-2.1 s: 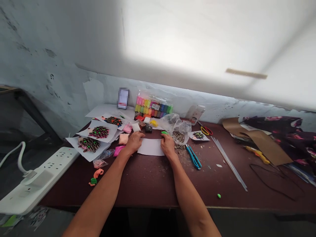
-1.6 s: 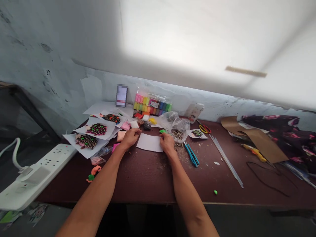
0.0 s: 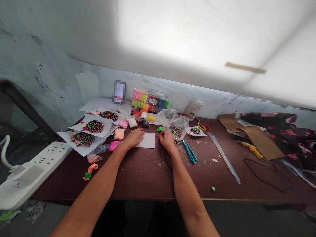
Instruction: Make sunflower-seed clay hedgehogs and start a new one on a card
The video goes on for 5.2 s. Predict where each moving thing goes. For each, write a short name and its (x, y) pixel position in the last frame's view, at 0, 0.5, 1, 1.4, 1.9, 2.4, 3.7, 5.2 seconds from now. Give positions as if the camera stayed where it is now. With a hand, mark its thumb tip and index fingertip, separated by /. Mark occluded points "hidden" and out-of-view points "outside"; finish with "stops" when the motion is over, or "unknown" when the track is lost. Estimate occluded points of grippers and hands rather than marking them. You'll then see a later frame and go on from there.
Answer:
small white paper card: (144, 140) (141, 140) (146, 131) (146, 141) (146, 142) (148, 143) (145, 144) (145, 144)
left hand: (142, 138)/(146, 134) (132, 134)/(138, 131) (135, 125)/(140, 125) (132, 129)/(139, 129) (139, 137)/(144, 137) (148, 145)/(151, 138) (138, 123)/(142, 124) (141, 141)/(145, 139)
right hand: (161, 135)/(158, 135) (154, 137)/(152, 135) (160, 131)/(158, 129) (160, 137)/(154, 140) (163, 134)/(158, 135) (162, 134)/(159, 136) (149, 137)/(148, 137) (152, 127)/(153, 129)

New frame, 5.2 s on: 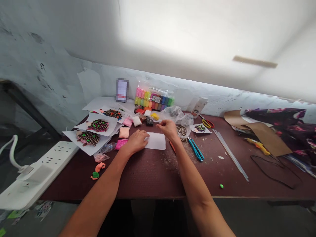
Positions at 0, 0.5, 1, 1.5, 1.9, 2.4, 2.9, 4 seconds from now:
orange marker pen: (172, 147) (172, 147) (173, 145) (160, 133) (159, 133) (157, 136) (158, 137) (150, 134)
left hand: (146, 140)/(149, 138) (144, 143)/(150, 140) (143, 143)/(150, 139) (142, 146)/(150, 141) (143, 145)/(147, 138) (138, 140)/(143, 138) (140, 146)/(143, 138) (140, 146)/(143, 138)
right hand: (157, 125)/(157, 127) (167, 130)/(166, 131) (169, 139)/(173, 147) (159, 133)/(157, 131) (154, 130)/(154, 133) (153, 132)/(152, 138) (154, 135)/(155, 139) (146, 133)/(144, 137)

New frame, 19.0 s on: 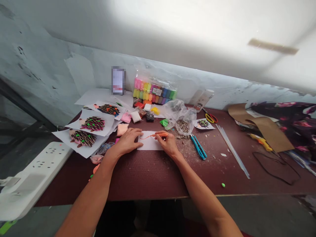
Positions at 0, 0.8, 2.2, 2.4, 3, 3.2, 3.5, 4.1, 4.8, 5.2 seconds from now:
orange marker pen: (159, 135) (164, 135) (168, 135) (168, 135) (168, 136) (168, 136) (169, 136) (169, 137) (150, 139) (149, 139)
right hand: (156, 135)/(153, 137) (161, 134)/(158, 135) (165, 135)/(163, 137) (166, 135)/(163, 138) (166, 136)/(163, 139) (166, 137)/(163, 139) (167, 137)/(164, 140) (166, 136)/(165, 139) (146, 139)/(144, 139) (145, 139)/(142, 139)

